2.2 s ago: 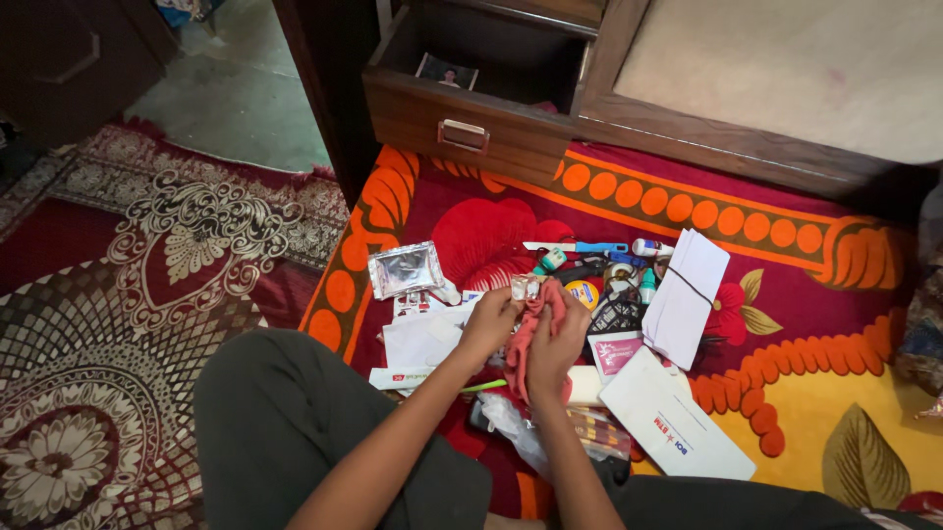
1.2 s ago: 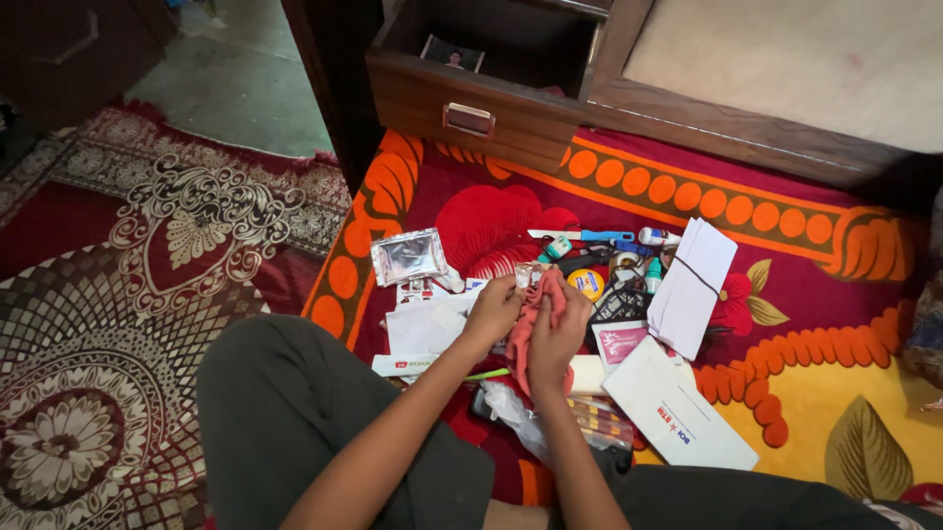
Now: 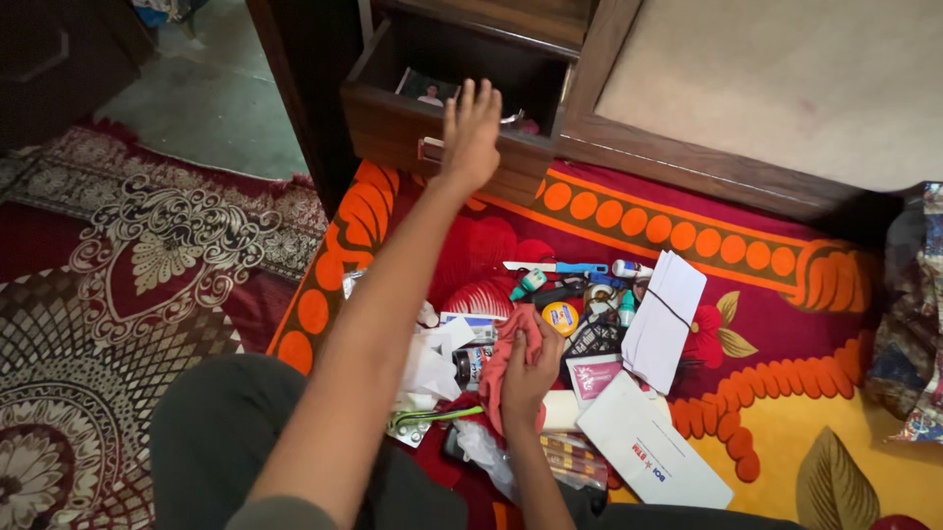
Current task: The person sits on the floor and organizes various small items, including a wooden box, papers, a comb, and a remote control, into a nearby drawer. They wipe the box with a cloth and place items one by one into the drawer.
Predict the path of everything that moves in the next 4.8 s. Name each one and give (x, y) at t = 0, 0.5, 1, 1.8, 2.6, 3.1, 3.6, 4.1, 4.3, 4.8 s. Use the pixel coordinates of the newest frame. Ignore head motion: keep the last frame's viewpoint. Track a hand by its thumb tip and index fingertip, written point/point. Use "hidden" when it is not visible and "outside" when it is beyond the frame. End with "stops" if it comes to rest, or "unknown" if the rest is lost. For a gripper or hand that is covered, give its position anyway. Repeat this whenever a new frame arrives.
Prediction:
coral red cloth: (505, 353) (508, 353) (510, 354) (504, 355) (506, 356) (494, 349) (490, 346) (487, 346) (496, 344) (510, 377)
silver foil packet: (352, 283) (352, 283) (415, 276) (512, 316) (485, 302) (499, 294) (500, 293) (501, 291) (499, 291) (522, 306)
left hand: (481, 144)/(494, 90) (371, 259)/(370, 253) (419, 272)/(407, 262) (478, 307)/(501, 304) (452, 293)/(489, 298) (477, 304)/(485, 304) (475, 306)/(487, 303) (476, 305)/(487, 303) (476, 306)/(487, 304) (501, 308)/(513, 306)
right hand: (523, 333)/(534, 319) (523, 334)/(535, 320) (522, 337)/(545, 329) (489, 357)/(499, 324) (501, 351)/(502, 311) (490, 353)/(494, 314) (489, 353)/(493, 311) (487, 350)/(495, 309) (494, 342)/(508, 304) (524, 327)/(531, 302)

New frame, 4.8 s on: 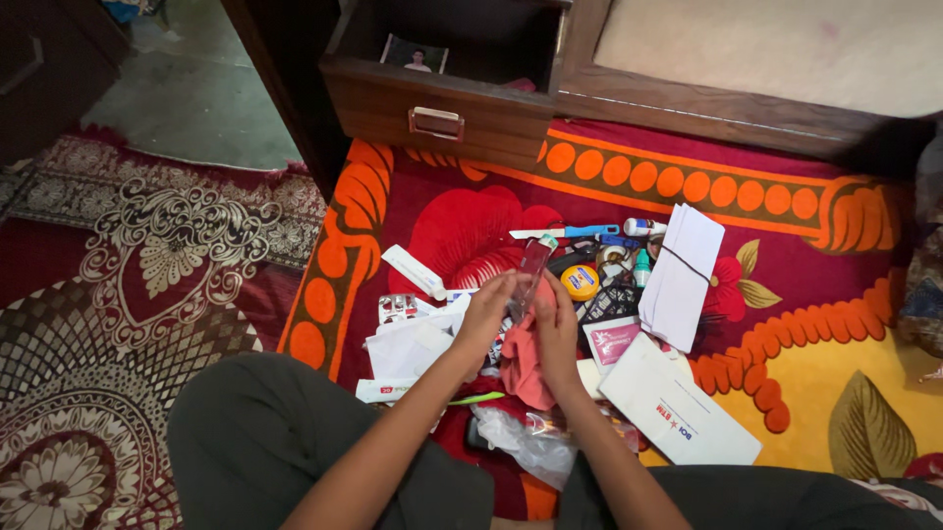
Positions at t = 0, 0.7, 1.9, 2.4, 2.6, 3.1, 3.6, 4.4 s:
coral red cloth: (526, 350) (532, 359) (511, 331) (529, 329) (533, 329) (514, 342) (530, 333) (511, 341)
silver foil packet: (530, 274) (527, 282) (506, 271) (519, 276) (522, 278) (513, 275) (519, 280) (520, 272)
left hand: (511, 281)/(523, 278) (528, 306)/(506, 277) (488, 281)/(496, 282) (510, 287)/(511, 279) (510, 290)/(513, 276) (494, 286)/(499, 284) (511, 290)/(510, 279) (497, 289)/(509, 274)
right hand: (536, 299)/(542, 272) (552, 292)/(552, 272) (501, 315)/(511, 290) (534, 295)/(546, 278) (539, 294)/(555, 277) (503, 318)/(510, 297) (539, 297)/(550, 283) (501, 320)/(509, 297)

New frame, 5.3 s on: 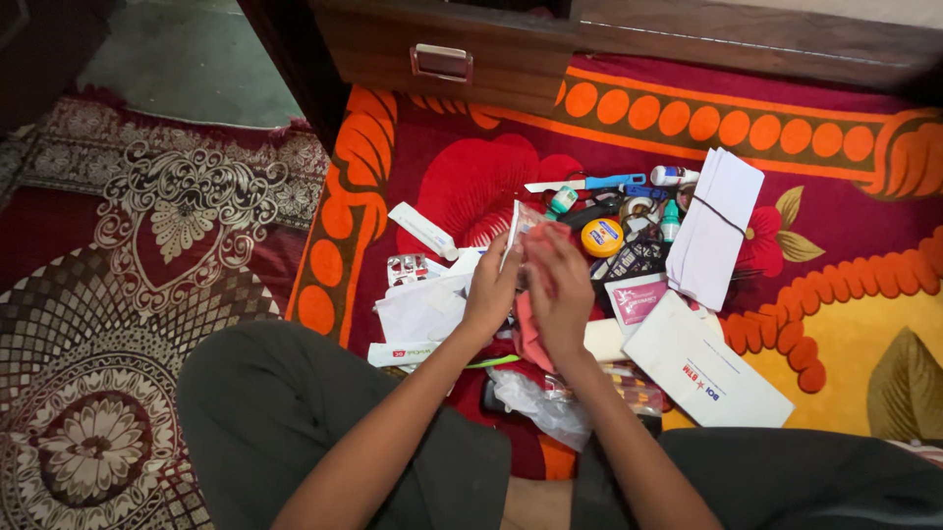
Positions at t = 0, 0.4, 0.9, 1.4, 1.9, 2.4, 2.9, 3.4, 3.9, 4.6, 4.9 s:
coral red cloth: (530, 306) (548, 299) (542, 300) (540, 302) (539, 309) (536, 312) (538, 318) (546, 319) (551, 307) (528, 319) (530, 321)
silver foil packet: (526, 233) (526, 238) (499, 196) outside hidden hidden hidden hidden hidden hidden hidden
white ointment tube: (423, 230) (423, 230) (423, 230) (423, 230) (423, 230) (423, 230) (427, 234) (432, 238) (505, 260) (519, 284) (526, 294)
left hand: (517, 248)/(525, 234) (515, 247)/(522, 231) (491, 217)/(491, 193) (464, 8)/outside (461, 13)/outside (445, 222)/(432, 199) (450, 236)/(432, 241) (428, 193)/(454, 217) (509, 249)/(506, 243) (530, 274)/(536, 268) (532, 288)/(527, 292)
right hand: (532, 267)/(538, 243) (553, 249)/(558, 225) (556, 247)/(560, 229) (553, 249)/(557, 231) (548, 255)/(555, 238) (547, 259)/(554, 242) (553, 260)/(559, 241) (566, 265)/(566, 246) (593, 263)/(599, 248) (536, 279)/(541, 247) (553, 271)/(561, 241)

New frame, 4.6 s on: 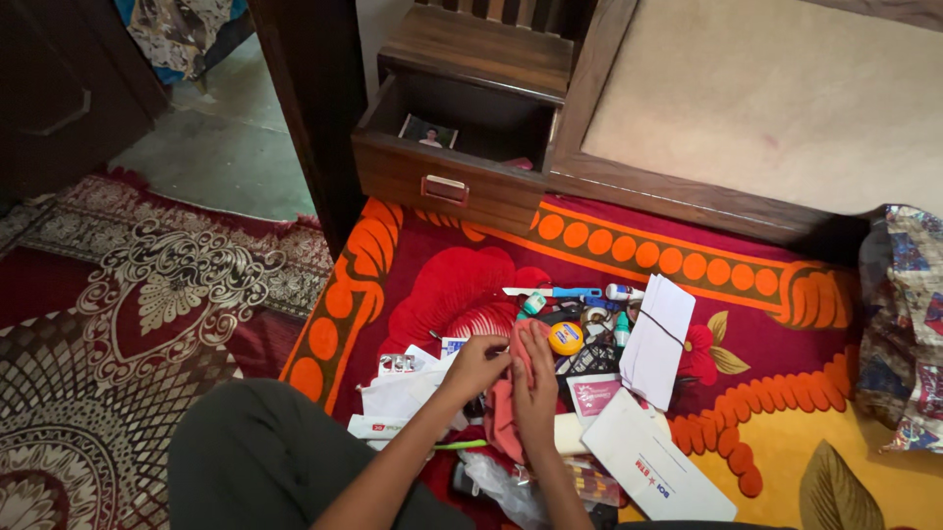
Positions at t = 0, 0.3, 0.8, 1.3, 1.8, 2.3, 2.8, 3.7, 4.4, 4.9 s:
coral red cloth: (508, 395) (510, 398) (503, 398) (477, 405) (479, 386) (494, 408) (518, 393) (519, 400) (517, 406) (496, 413)
white ointment tube: (511, 347) (516, 355) (498, 330) (482, 308) (508, 312) (510, 305) (530, 326) (539, 330) (541, 338) (515, 266)
left hand: (510, 356)/(516, 353) (512, 368)/(507, 373) (513, 341)/(526, 346) (478, 315)/(467, 296) (492, 326)/(496, 314) (504, 328)/(517, 317) (520, 347)/(523, 329) (524, 369)/(531, 333) (526, 369)/(530, 353) (483, 294)/(490, 270)
right hand: (517, 359)/(523, 331) (532, 354)/(540, 329) (518, 364)/(533, 332) (474, 386)/(474, 356) (477, 380)/(479, 356) (497, 373)/(507, 340) (515, 373)/(537, 338) (538, 361)/(550, 345) (543, 360)/(550, 343) (503, 366)/(508, 345)

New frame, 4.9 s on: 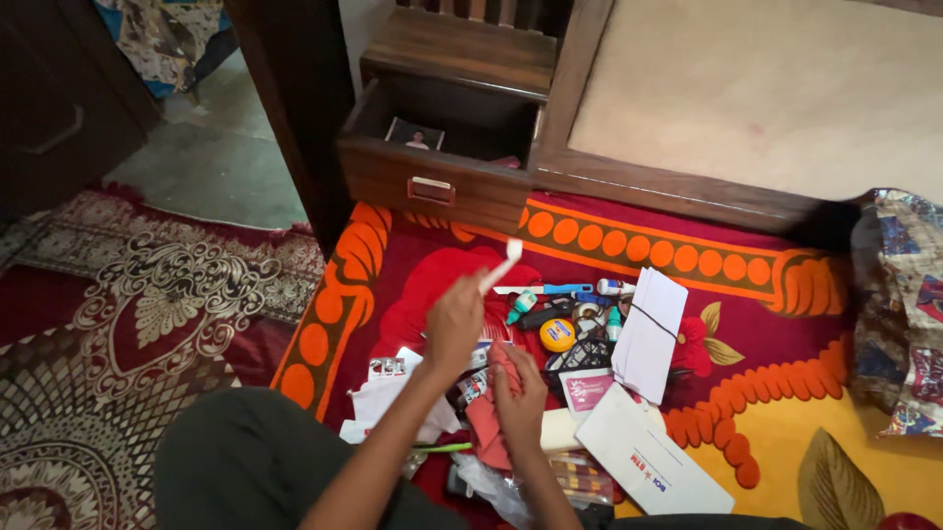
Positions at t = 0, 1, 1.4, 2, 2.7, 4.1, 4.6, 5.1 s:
coral red cloth: (489, 412) (493, 403) (493, 398) (494, 404) (494, 399) (525, 398) (505, 409) (500, 400)
small teal bottle with white cap: (522, 305) (522, 305) (522, 305) (522, 305) (527, 298) (530, 371) (509, 355) hidden
left hand: (475, 293)/(482, 269) (513, 154)/(515, 95) (511, 326)/(509, 304) (523, 329)/(511, 301) (529, 299)/(516, 304) (546, 380)/(532, 354) (493, 334)/(501, 330) (496, 333)/(501, 332)
right hand: (496, 365)/(501, 344) (502, 363)/(507, 341) (500, 362)/(514, 341) (505, 360)/(518, 343) (506, 359)/(522, 344) (558, 354)/(546, 339) (527, 352)/(521, 344) (506, 360)/(519, 342)

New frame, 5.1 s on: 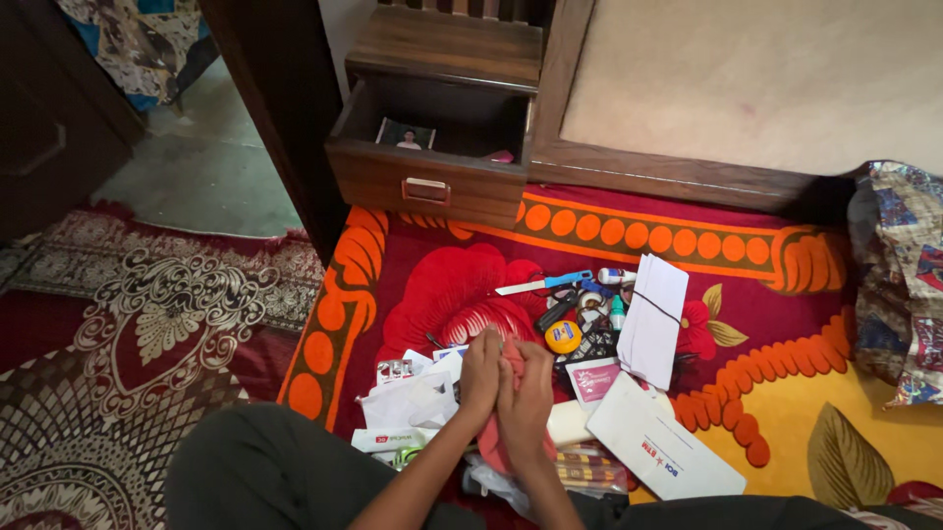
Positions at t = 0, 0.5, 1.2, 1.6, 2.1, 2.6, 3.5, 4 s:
coral red cloth: (502, 400) (511, 401) (489, 426) (495, 394) (493, 391) (488, 386) (486, 390) (493, 413)
small teal bottle with white cap: hidden hidden hidden hidden (510, 177) (529, 102) hidden hidden
left hand: (494, 333)/(499, 331) (507, 340)/(510, 353) (489, 266)/(491, 274) (513, 197)/(491, 194) (525, 169)/(510, 171) (543, 95)/(531, 97) (512, 154)/(503, 155) (479, 334)/(480, 306)
right hand: (505, 360)/(517, 341) (528, 344)/(529, 335) (498, 360)/(499, 351) (503, 373)/(504, 358) (499, 384)/(499, 367) (494, 380)/(495, 364) (489, 384)/(493, 366) (504, 374)/(503, 360)

